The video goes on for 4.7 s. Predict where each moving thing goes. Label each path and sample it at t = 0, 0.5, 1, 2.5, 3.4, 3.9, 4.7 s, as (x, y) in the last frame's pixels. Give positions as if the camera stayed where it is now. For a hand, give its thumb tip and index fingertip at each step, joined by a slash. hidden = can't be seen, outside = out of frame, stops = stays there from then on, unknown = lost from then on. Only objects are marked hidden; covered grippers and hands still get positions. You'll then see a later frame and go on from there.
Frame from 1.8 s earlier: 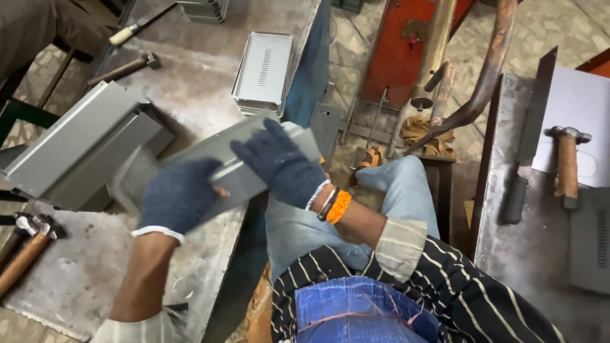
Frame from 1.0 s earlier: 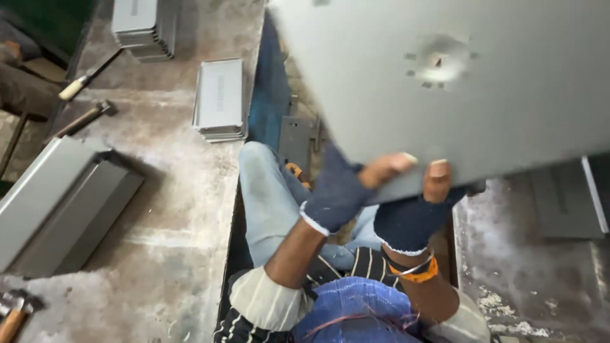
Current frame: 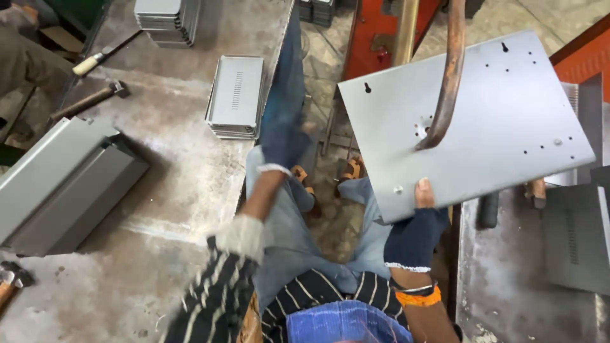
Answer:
large grey folded sheet-metal casing: (462, 124) (459, 119) (462, 123) (465, 109) (492, 79) (497, 80) (477, 95)
small grey vented end plate: (235, 91) (229, 94) (234, 101) (366, 146) (391, 99) (393, 96) (398, 157)
left hand: (313, 124)/(303, 117) (223, 151)/(216, 135) (206, 73)/(192, 65) (395, 217)/(355, 141) (405, 169)/(374, 97) (405, 167)/(377, 94) (355, 108)/(337, 75)
right hand: (423, 184)/(427, 171) (413, 181)/(419, 171) (414, 184)/(426, 173) (433, 172)/(432, 159) (455, 125)/(462, 115) (454, 127)/(464, 117) (464, 155)/(467, 140)

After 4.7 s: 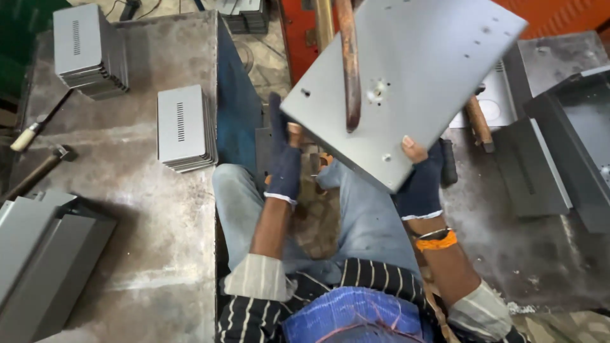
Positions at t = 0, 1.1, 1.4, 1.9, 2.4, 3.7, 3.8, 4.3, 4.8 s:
large grey folded sheet-metal casing: (400, 86) (395, 79) (399, 81) (400, 74) (401, 76) (371, 81) (374, 83) (358, 80) (343, 74)
small grey vented end plate: (341, 160) (387, 154) (390, 154) (393, 149) (405, 151) (368, 157) (371, 156) (354, 157) (335, 145)
left hand: (295, 123)/(273, 95) (322, 137)/(331, 116) (322, 137)/(332, 116) (326, 133)/(331, 113) (348, 150)/(340, 121) (306, 151)/(299, 130) (306, 152)/(300, 131) (292, 150)/(284, 129) (278, 138)/(275, 132)
right hand: (405, 142)/(406, 126) (457, 106)/(449, 106) (458, 105)/(441, 95) (462, 101)/(456, 109) (470, 92)/(445, 95) (432, 108)/(422, 105) (435, 108)/(420, 103) (418, 108)/(406, 106) (403, 96)/(386, 94)

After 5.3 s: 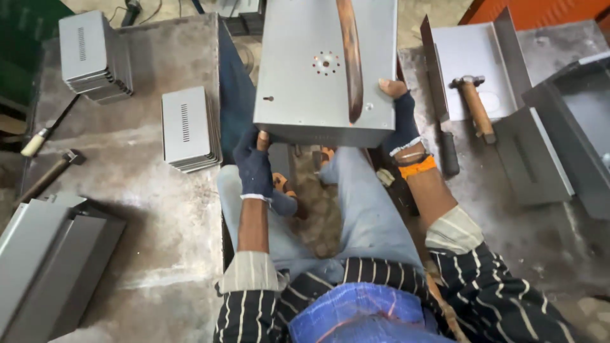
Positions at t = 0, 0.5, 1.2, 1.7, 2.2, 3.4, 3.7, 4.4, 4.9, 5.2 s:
large grey folded sheet-metal casing: (327, 62) (316, 66) (319, 55) (375, 91) (363, 96) (359, 104) (360, 107) (357, 106) (359, 104) (358, 101)
small grey vented end plate: (322, 136) (306, 137) (313, 133) (333, 158) (325, 174) (334, 178) (337, 179) (338, 175) (339, 174) (336, 171)
ball-peen hammer with thick wooden handle: (476, 108) (476, 108) (476, 108) (476, 108) (476, 108) (417, 204) (424, 204) (419, 180) (410, 189) (421, 187)
left hand: (265, 132)/(262, 126) (249, 124)/(254, 122) (259, 125)/(253, 117) (331, 148)/(308, 120) (321, 170)/(296, 151) (332, 177)/(305, 158) (338, 176)/(306, 155) (338, 173)/(307, 151) (339, 171)/(305, 146) (335, 169)/(295, 141)
right hand: (384, 84)/(363, 76) (371, 90)/(354, 80) (381, 84)/(354, 79) (402, 130)/(388, 122) (428, 119)/(444, 103) (369, 208)/(380, 183) (447, 185)/(435, 178) (393, 171)/(402, 158) (403, 167)/(393, 182) (407, 158)/(402, 153)

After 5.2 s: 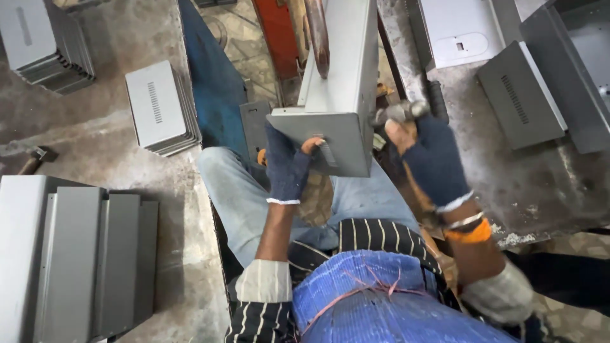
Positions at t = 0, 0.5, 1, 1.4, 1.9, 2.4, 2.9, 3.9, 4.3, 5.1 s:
large grey folded sheet-metal casing: (338, 62) (341, 72) (359, 113) (372, 110) (411, 61) (408, 59) (416, 56) (415, 52) (400, 43) (410, 51)
small grey vented end plate: (322, 143) (293, 138) (280, 122) (284, 120) (314, 99) (312, 98) (316, 102) (312, 100) (301, 87) (317, 104)
ball-peen hammer with thick wooden handle: (412, 152) (462, 55) (467, 60) stops
left hand: (321, 142)/(274, 115) (267, 109)/(253, 92) (260, 81)/(274, 70) (279, 101)/(269, 64) (318, 90)/(305, 47) (320, 96)/(296, 53) (321, 103)/(300, 55) (317, 95)/(295, 53) (299, 67)/(288, 34) (267, 76)/(303, 59)
right hand: (395, 121)/(390, 116) (455, 61)/(469, 46) (373, 72)/(371, 57) (338, 63)/(355, 74) (359, 22)/(381, 38) (354, 27)/(379, 39) (357, 28)/(384, 46) (356, 36)/(379, 46) (340, 9)/(368, 21) (349, 36)/(377, 44)

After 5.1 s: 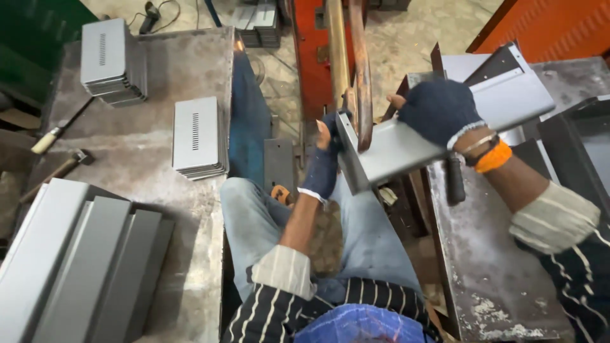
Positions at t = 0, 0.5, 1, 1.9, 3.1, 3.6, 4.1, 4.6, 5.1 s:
large grey folded sheet-metal casing: (443, 124) (444, 167) (388, 214) (268, 139) (270, 129) (267, 134) (266, 134) (268, 132) (266, 128)
small grey vented end plate: (350, 154) (342, 181) (388, 204) (361, 148) (364, 156) (363, 157) (361, 156) (364, 152) (366, 142)
left hand: (309, 122)/(343, 112) (295, 142)/(328, 128) (302, 168)/(300, 190) (317, 101)/(293, 110) (317, 99)/(292, 109) (314, 101)/(292, 107) (314, 99)/(294, 108) (314, 93)/(297, 95) (315, 88)/(295, 87)
right hand: (391, 103)/(414, 113) (393, 136)/(416, 151) (468, 180)/(433, 164) (359, 155)/(362, 104) (355, 163)/(372, 119) (356, 162)/(372, 121) (354, 162)/(369, 119) (372, 147)/(370, 115) (381, 121)/(369, 109)

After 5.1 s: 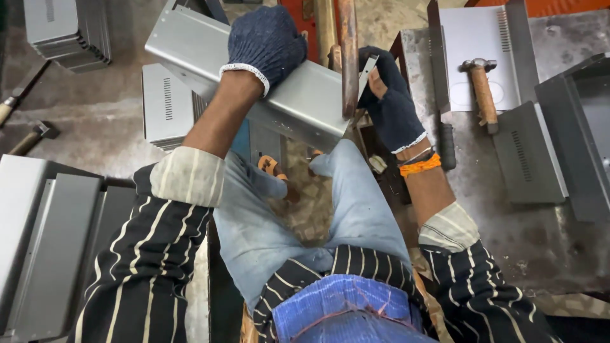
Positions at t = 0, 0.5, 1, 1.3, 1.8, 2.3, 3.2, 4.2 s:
large grey folded sheet-metal casing: (253, 81) (257, 74) (255, 80) (261, 90) (263, 134) (269, 147) (303, 159) (305, 156)
small grey vented end plate: (359, 95) (366, 89) (355, 113) (364, 107) (362, 133) (362, 139) (392, 145) (394, 140)
ball-peen hammer with thick wooden handle: (482, 93) (482, 93) (482, 93) (482, 93) (478, 88) (462, 142) (439, 220) (439, 209)
left hand: (304, 37)/(283, 37) (305, 44)/(289, 47) (304, 43)/(286, 47) (306, 55)/(289, 62) (296, 90)/(277, 107) (298, 103)/(284, 120) (327, 112)/(312, 129) (326, 109)/(310, 128)
right hand: (375, 68)/(363, 57) (374, 61)/(366, 48) (369, 87)/(365, 67) (383, 75)/(372, 66) (465, 109)/(487, 97) (447, 147)/(446, 152) (435, 213)/(428, 214) (432, 201)/(427, 202)

